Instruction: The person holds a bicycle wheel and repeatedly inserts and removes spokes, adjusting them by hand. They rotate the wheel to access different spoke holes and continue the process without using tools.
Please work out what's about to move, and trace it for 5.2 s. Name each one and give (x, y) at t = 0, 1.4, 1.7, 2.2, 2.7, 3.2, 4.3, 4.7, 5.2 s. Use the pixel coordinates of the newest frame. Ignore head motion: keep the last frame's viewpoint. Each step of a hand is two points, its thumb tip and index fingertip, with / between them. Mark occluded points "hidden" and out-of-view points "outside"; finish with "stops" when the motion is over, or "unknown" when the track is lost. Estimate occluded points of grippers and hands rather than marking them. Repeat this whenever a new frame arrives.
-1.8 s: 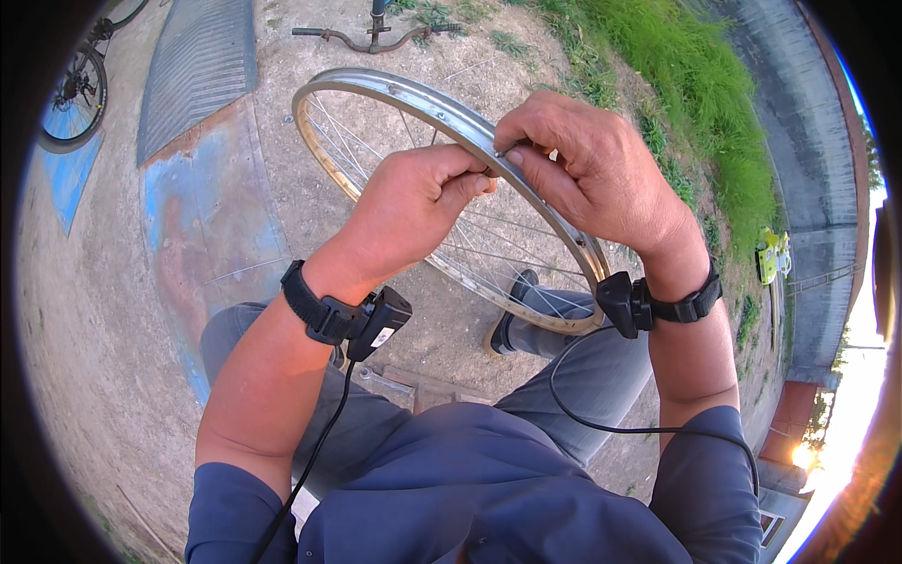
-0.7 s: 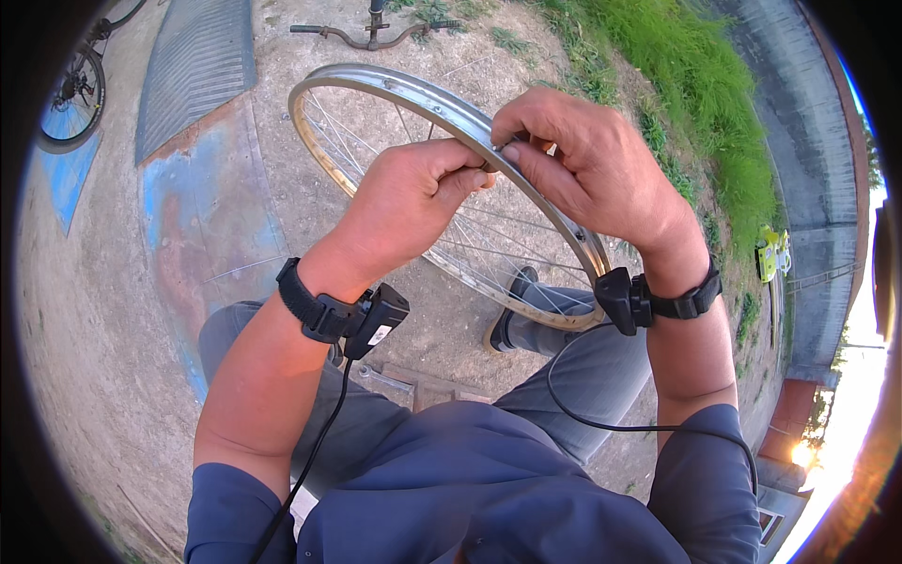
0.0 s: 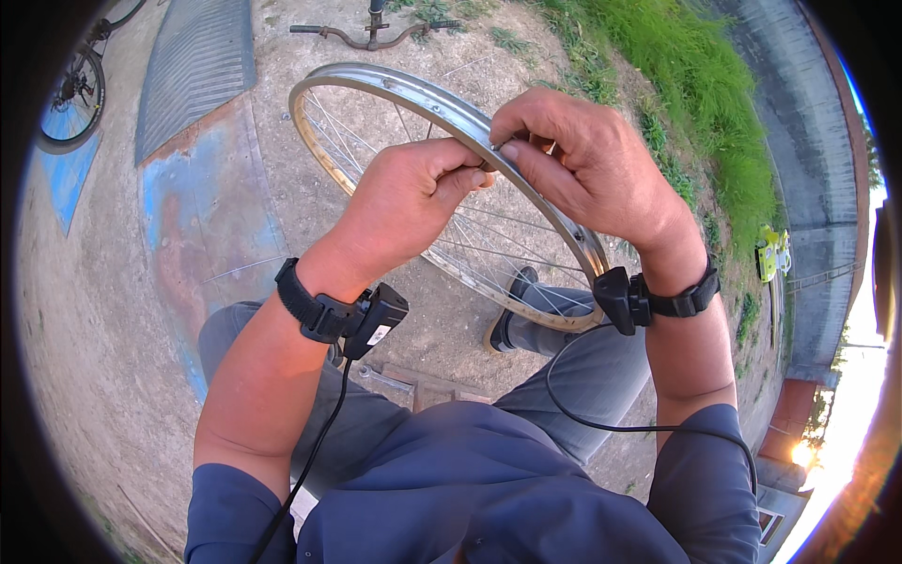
silver bicycle wheel without tire: (450, 200) (449, 199) (448, 198) (449, 199) (447, 198) (448, 198) (449, 196) (449, 192) (434, 190)
left hand: (486, 179)/(491, 166) (484, 177)/(490, 165) (485, 178)/(490, 165) (485, 177)/(487, 166) (484, 177)/(489, 165) (484, 175)/(487, 164) (482, 174)/(488, 161) (474, 162)/(479, 150) (400, 107)/(403, 87)
right hand: (513, 149)/(499, 132) (509, 145)/(496, 128) (513, 144)/(497, 130) (514, 147)/(499, 132) (515, 144)/(500, 131) (510, 143)/(499, 133) (500, 142)/(489, 121) (518, 216)/(518, 111) (528, 201)/(544, 165)

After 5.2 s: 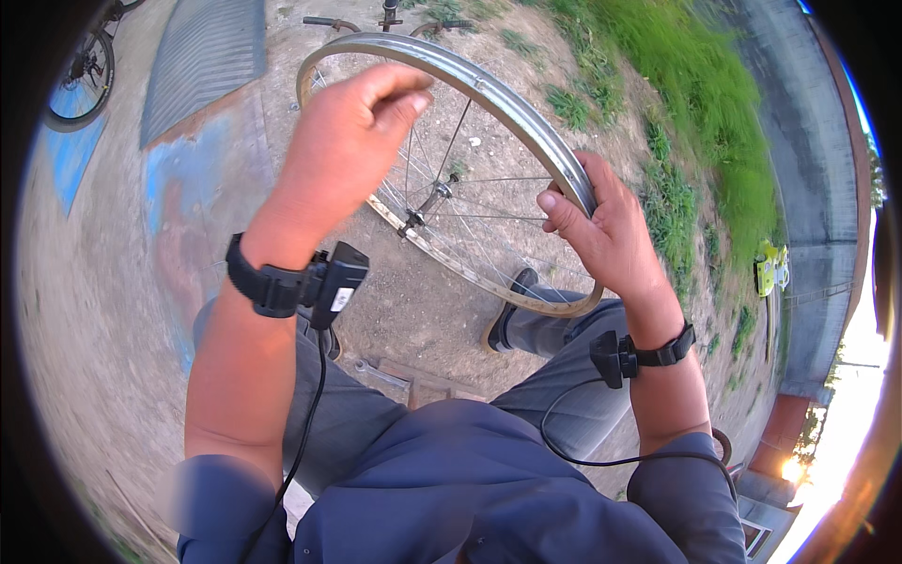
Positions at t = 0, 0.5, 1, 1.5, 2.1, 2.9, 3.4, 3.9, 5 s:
silver bicycle wheel without tire: (444, 183) (443, 170) (466, 149) (467, 143) (461, 142) (422, 139) (460, 188) (479, 226) (519, 228)
loose thin metal spoke: (246, 257) (246, 257) (246, 257) (244, 260) (249, 279) (234, 249) (158, 158) (377, 200) (451, 131)
left hand: (416, 97)/(420, 79) (178, 260)/(182, 252) (260, 304)/(257, 303) (264, 275)/(261, 261) (261, 280)/(262, 275) (234, 262)/(235, 256) (159, 158)/(169, 149) (435, 224)/(412, 148) (435, 141)/(457, 103)
right hand: (538, 199)/(555, 164) (581, 130)/(581, 107) (617, 63)/(610, 56) (610, 38)/(602, 43) (598, 30)/(593, 44) (566, 20)/(528, 37) (578, 50)/(522, 62) (612, 117)/(576, 101) (579, 214)/(610, 177)

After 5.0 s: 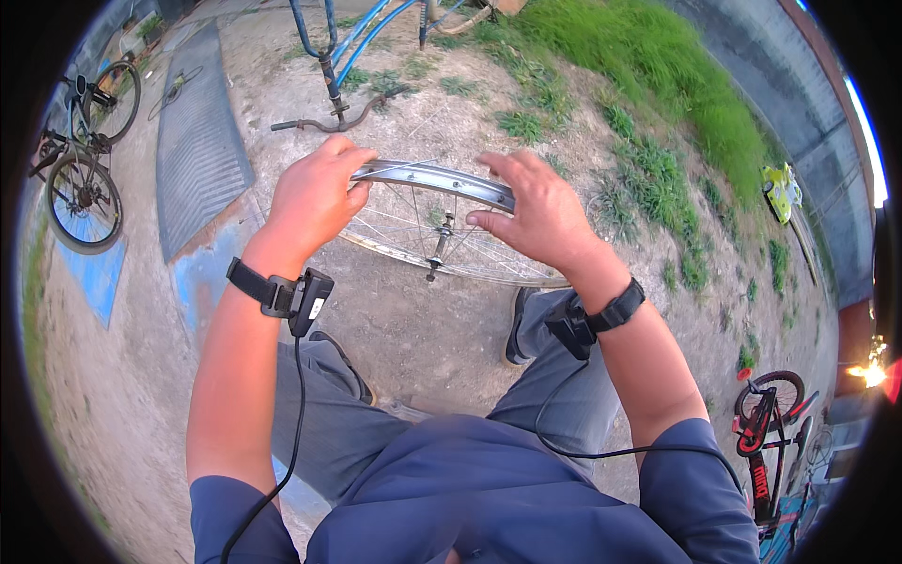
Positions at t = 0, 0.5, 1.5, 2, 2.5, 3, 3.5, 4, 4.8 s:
silver bicycle wheel without tire: (440, 226) (444, 221) (447, 210) (437, 214) (440, 213) (450, 207) stops
loose thin metal spoke: (364, 176) (305, 243) (471, 256) (512, 217) (512, 210) (495, 220) (490, 221) stops
left hand: (363, 187)/(368, 157) (311, 198)/(326, 207) (489, 277)/(477, 280) (517, 248)/(502, 255) (513, 250)/(502, 251) (467, 298)/(472, 295) (445, 313)/(450, 311) (442, 309)/(445, 307) (441, 304)/(445, 306)
right hand: (480, 197)/(493, 159) (498, 175)/(513, 159) (517, 126)/(521, 123) (525, 119)/(516, 126) (529, 116)/(522, 122) (528, 112)/(528, 121) stops

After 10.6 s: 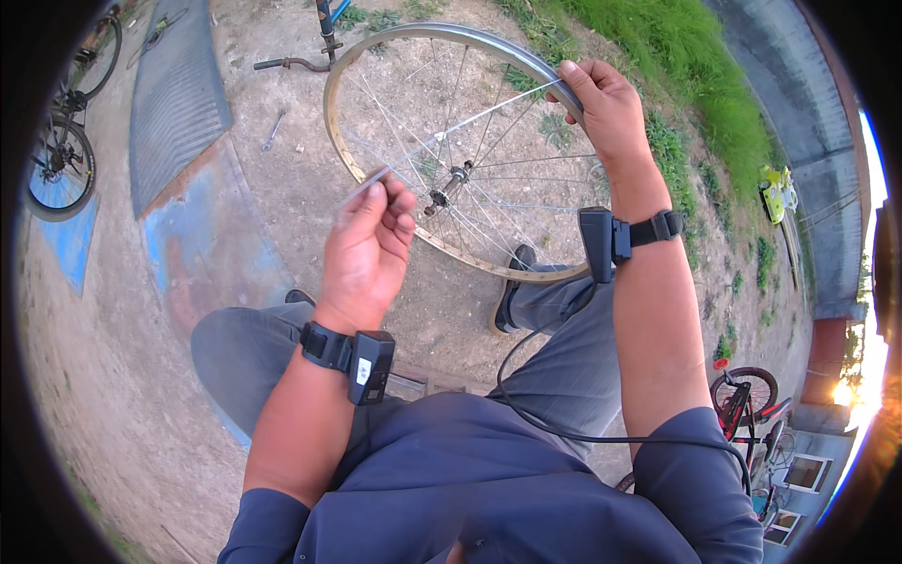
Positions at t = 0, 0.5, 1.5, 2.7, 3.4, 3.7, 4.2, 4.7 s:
loose thin metal spoke: (437, 137) (295, 150) (433, 292) (435, 291) (436, 292) (433, 287) (419, 287) (425, 283)
left hand: (377, 189)/(388, 173) (249, 115)/(277, 124) (438, 304)/(433, 323) (440, 297)/(434, 314) (440, 303)/(432, 317) (436, 303)/(424, 316) (417, 302)/(407, 309) (426, 296)/(416, 299)
right hand: (560, 61)/(557, 77) (533, 61)/(533, 77) (546, 81)/(552, 73) (541, 79)/(546, 68) stops

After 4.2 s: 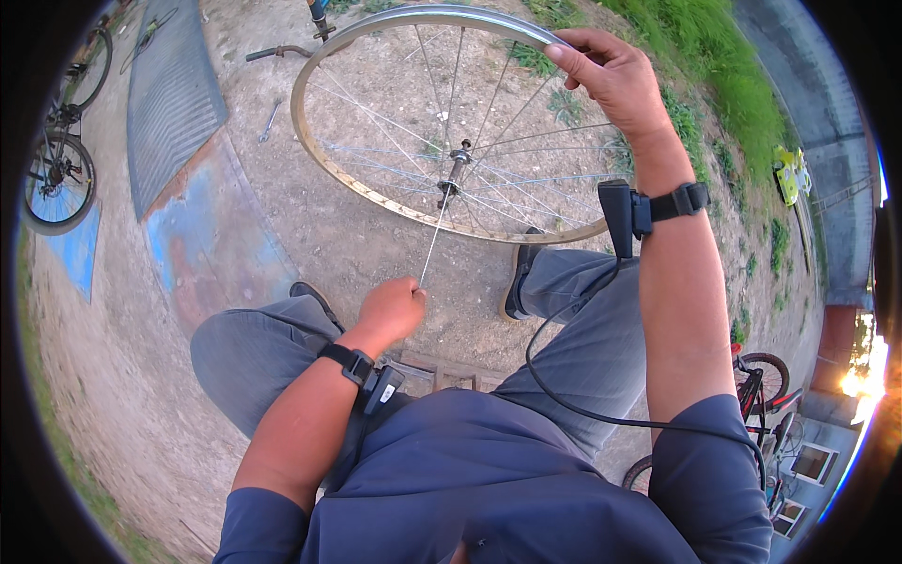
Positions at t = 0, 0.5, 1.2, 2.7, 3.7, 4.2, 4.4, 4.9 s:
silver bicycle wheel without tire: (459, 144) (460, 142) (452, 135) (460, 148) (470, 155) (476, 180) (486, 165) (499, 157)
loose thin metal spoke: (424, 276) (431, 272) (441, 269) (302, 308) (133, 252) (297, 147) (327, 148) (375, 168)
left hand: (423, 293)/(413, 299) (431, 286)/(422, 288) (445, 286)/(434, 289) (297, 259)/(319, 245) (113, 232)/(120, 224) (259, 133)/(268, 132) (312, 137)/(317, 140) (343, 149)/(349, 149)
right hand: (542, 54)/(549, 42) (539, 56)/(547, 45) (533, 70)/(546, 35) (537, 74)/(533, 40) (555, 64)/(551, 43) (555, 103)/(552, 73) (553, 96)/(544, 61) (523, 77)/(511, 51)

